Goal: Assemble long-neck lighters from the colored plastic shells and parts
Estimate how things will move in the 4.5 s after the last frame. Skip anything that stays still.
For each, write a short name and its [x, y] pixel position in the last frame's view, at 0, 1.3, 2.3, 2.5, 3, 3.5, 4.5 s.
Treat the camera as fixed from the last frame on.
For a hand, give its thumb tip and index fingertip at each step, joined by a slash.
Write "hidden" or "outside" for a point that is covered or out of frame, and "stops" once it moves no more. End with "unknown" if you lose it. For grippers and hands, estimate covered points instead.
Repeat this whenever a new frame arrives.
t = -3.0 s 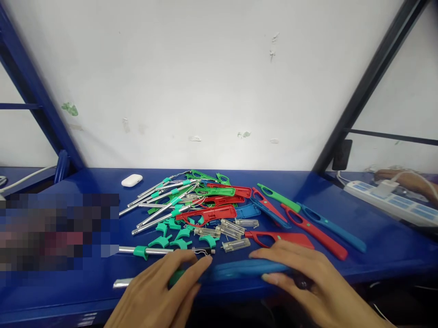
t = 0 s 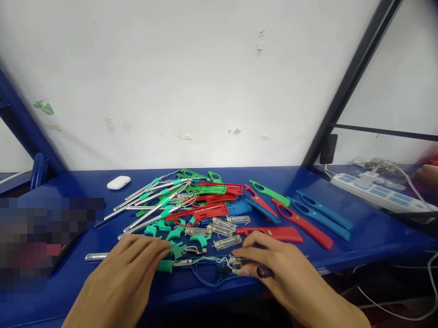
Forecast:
blue open lighter shell: [226, 272] [239, 259] [239, 259] [239, 259] [230, 270] [229, 268] [250, 184]
metal neck tube with green collar: [144, 262] [137, 291] [152, 284] [152, 284] hidden hidden [159, 216]
clear plastic fuel tank: [241, 261] [253, 240] [265, 228] [253, 221] stops
small purple-handled screwdriver: [264, 271] [282, 259] [292, 244] [285, 252] [267, 273] [268, 280] [295, 184]
left hand: [161, 259]/[172, 251] [201, 255]/[213, 246] [232, 225]/[242, 234] [232, 220]/[246, 221] unknown
right hand: [252, 264]/[229, 262] [262, 241]/[245, 235] [272, 232]/[256, 227] [271, 225]/[251, 215] [242, 273]/[231, 249] [242, 272]/[232, 256] [253, 183]/[257, 181]

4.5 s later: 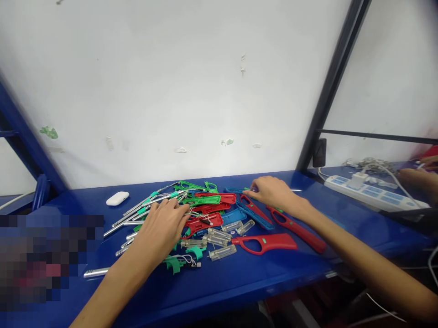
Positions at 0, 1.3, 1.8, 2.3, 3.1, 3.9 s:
blue open lighter shell: [241, 193] [229, 192] stops
small purple-handled screwdriver: [286, 190] hidden hidden [277, 185] hidden [274, 186]
left hand: [186, 212]/[187, 215] [153, 260]/[142, 223] [159, 264]/[141, 224] [153, 259]/[147, 228] [157, 264]/[142, 226] [158, 264]/[150, 229]

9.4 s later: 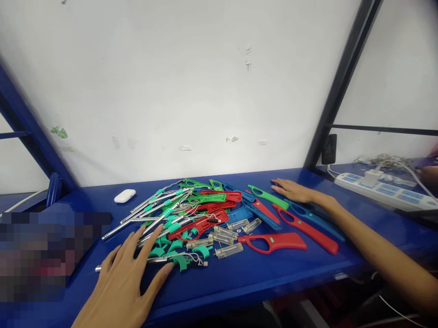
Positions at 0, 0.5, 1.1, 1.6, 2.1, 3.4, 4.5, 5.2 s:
metal neck tube with green collar: [165, 231] [165, 231] [165, 231] [165, 231] [157, 235] hidden [163, 289] [162, 288]
green open lighter shell: [208, 198] [208, 198] [208, 198] [214, 193] [242, 252] [234, 281] stops
left hand: [163, 263]/[159, 229] [164, 262]/[159, 229] [166, 261]/[159, 229] [163, 263]/[155, 230] [164, 215]/[162, 208] unknown
right hand: [273, 191]/[271, 185] [272, 190]/[270, 184] [223, 197]/[222, 190] [224, 195]/[220, 191] [274, 264]/[263, 251] [260, 291]/[253, 283] stops

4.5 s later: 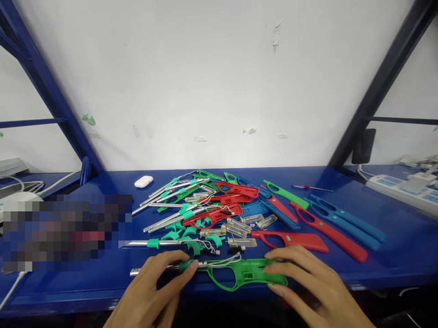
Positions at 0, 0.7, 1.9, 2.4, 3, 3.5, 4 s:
left hand: [170, 283]/[198, 263] [186, 274]/[199, 264] [183, 269]/[203, 265] [186, 271]/[202, 267] [184, 271]/[202, 270] [178, 268]/[200, 267] [180, 270]/[200, 267]
right hand: [273, 285]/[265, 273] [273, 287]/[266, 275] [273, 283]/[267, 273] [273, 284]/[267, 275] [274, 285]/[267, 276] [273, 283]/[266, 274] [262, 275]/[252, 263]

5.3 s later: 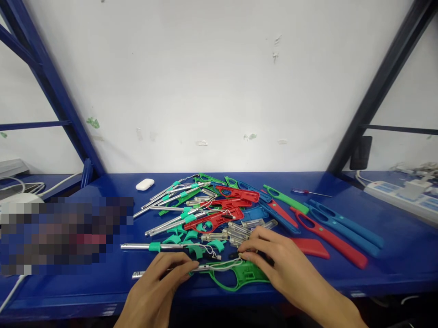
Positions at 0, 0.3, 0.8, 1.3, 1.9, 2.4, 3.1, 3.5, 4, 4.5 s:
left hand: [183, 269]/[201, 265] [183, 270]/[199, 266] [194, 274]/[198, 264] [194, 277]/[200, 271] [191, 274]/[199, 268] [179, 273]/[205, 267] [179, 274]/[208, 268] [179, 277]/[205, 269] [179, 282]/[206, 263] [178, 284]/[207, 265]

